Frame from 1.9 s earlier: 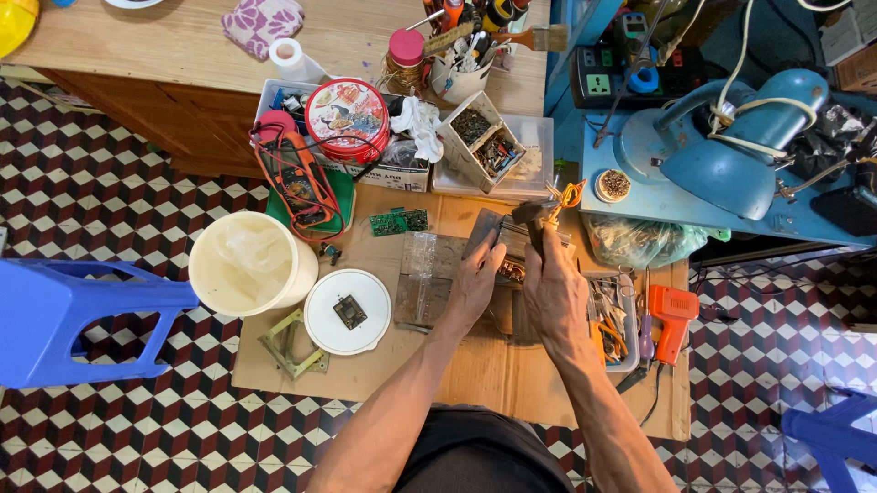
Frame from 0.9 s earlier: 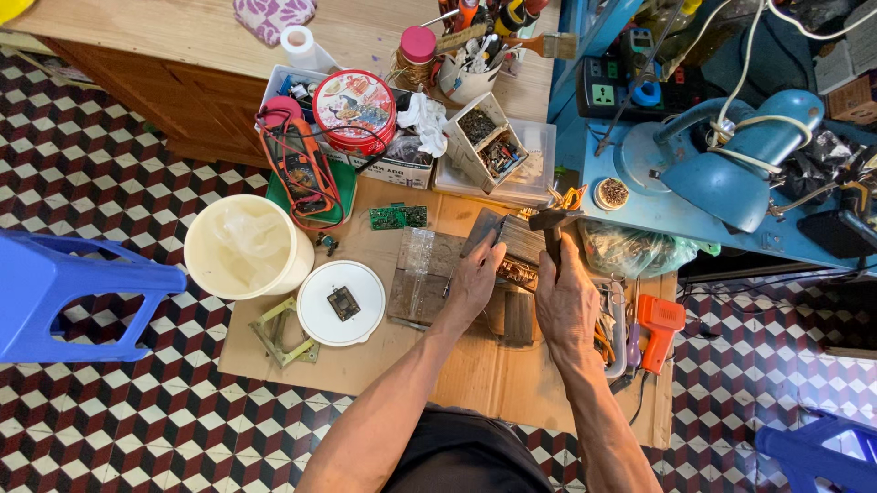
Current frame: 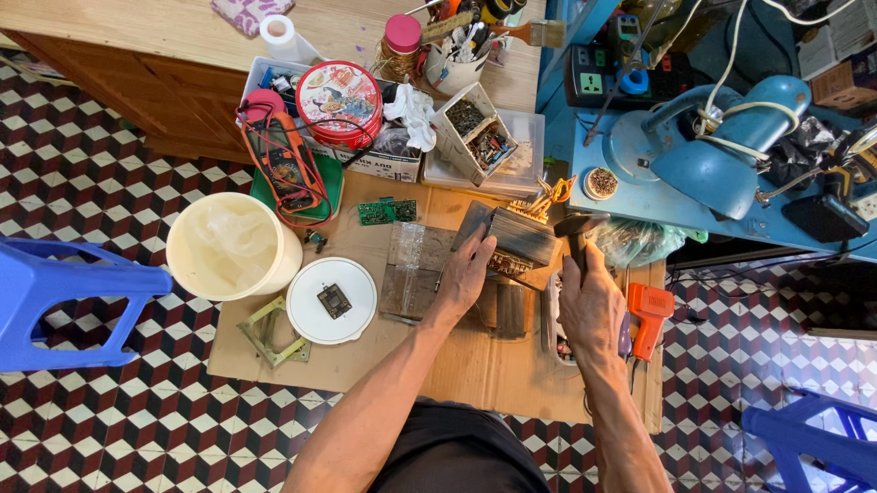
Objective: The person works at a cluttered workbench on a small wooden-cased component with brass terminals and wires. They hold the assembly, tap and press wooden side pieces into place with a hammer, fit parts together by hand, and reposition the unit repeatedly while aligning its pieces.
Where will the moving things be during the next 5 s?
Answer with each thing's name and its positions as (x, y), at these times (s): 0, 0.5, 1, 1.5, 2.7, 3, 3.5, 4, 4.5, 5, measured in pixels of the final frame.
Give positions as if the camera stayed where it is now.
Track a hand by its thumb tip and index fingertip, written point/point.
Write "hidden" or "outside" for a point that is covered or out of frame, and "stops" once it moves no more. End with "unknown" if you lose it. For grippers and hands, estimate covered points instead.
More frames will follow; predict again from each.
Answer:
wooden-handled hammer: (578, 256) (553, 247) (515, 243) (564, 309) (432, 269) (438, 269) (438, 269) (439, 277) (428, 270) (437, 264)
left hand: (497, 232)/(481, 217) (496, 231)/(482, 217) (493, 232)/(481, 217) (526, 227)/(503, 211) (434, 215)/(448, 223) (462, 202)/(468, 237) (462, 200)/(469, 237) (459, 208)/(465, 246) (444, 199)/(452, 237) (457, 187)/(465, 227)
right hand: (568, 262)/(578, 245) (543, 253)/(553, 236) (510, 245)/(519, 229) (579, 279)/(566, 284) (541, 262)/(564, 247) (537, 247)/(538, 231) stops

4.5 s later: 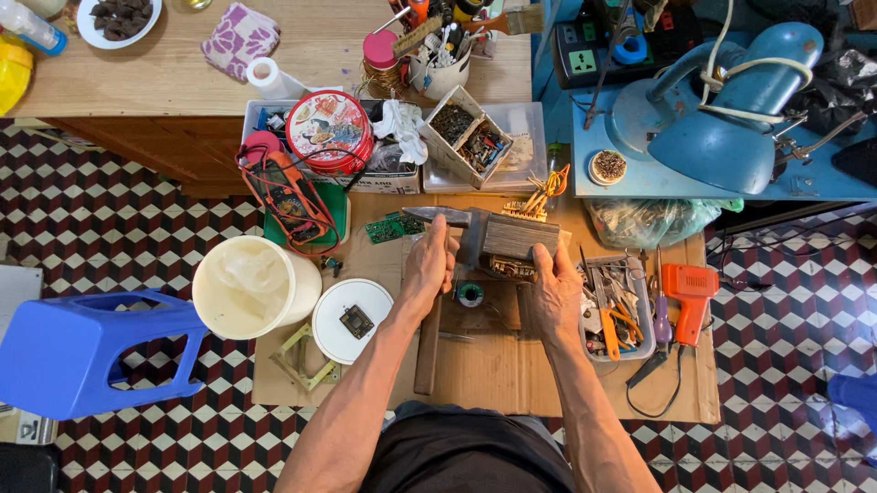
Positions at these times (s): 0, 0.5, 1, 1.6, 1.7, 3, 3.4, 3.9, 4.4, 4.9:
wooden-handled hammer: (434, 285) (442, 277) (420, 293) (419, 292) (423, 295) (456, 318) stops
laminated transformer with terminals and yellow wires: (518, 241) (518, 239) (517, 239) (519, 240) (519, 240) (502, 250) (502, 250) (525, 236) (513, 242) (513, 243)
thin dark lamination strip: hidden hidden hidden hidden hidden hidden (576, 295) (559, 239) (534, 247) (532, 242)
left hand: (438, 213)/(454, 247) (448, 199)/(465, 236) (444, 222)/(445, 261) (435, 266)/(412, 237) (434, 270)/(413, 239) (539, 257)/(475, 207) (535, 248)/(479, 202) (538, 246)/(550, 226) (518, 246)/(527, 227) (516, 243)/(525, 224)
right hand: (538, 246)/(541, 225) (539, 245)/(542, 225) (551, 248)/(545, 258) (537, 364)/(534, 364) (532, 360)/(530, 361) (546, 278)/(552, 272) (571, 286)/(571, 286) (577, 254)/(584, 241) (557, 261)/(554, 257) (557, 257)/(555, 251)

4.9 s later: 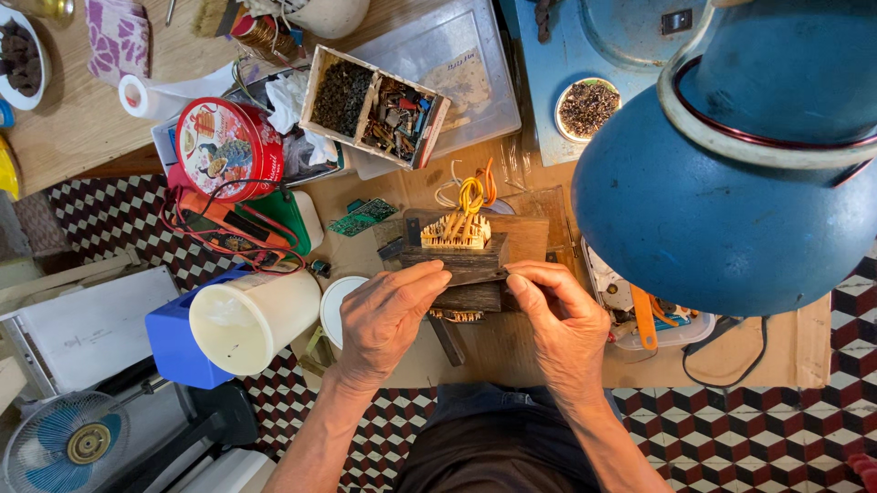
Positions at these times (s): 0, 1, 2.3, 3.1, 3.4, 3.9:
thin dark lamination strip: hidden hidden hidden hidden (545, 299) (567, 284)
left hand: (443, 289)/(441, 273) (438, 285)/(439, 270) (431, 264)/(423, 233) stops
right hand: (515, 284)/(514, 271) (511, 281)/(511, 271) (517, 266)/(520, 261) (516, 291)/(538, 275) (532, 280)/(546, 268) (553, 282)/(557, 280)

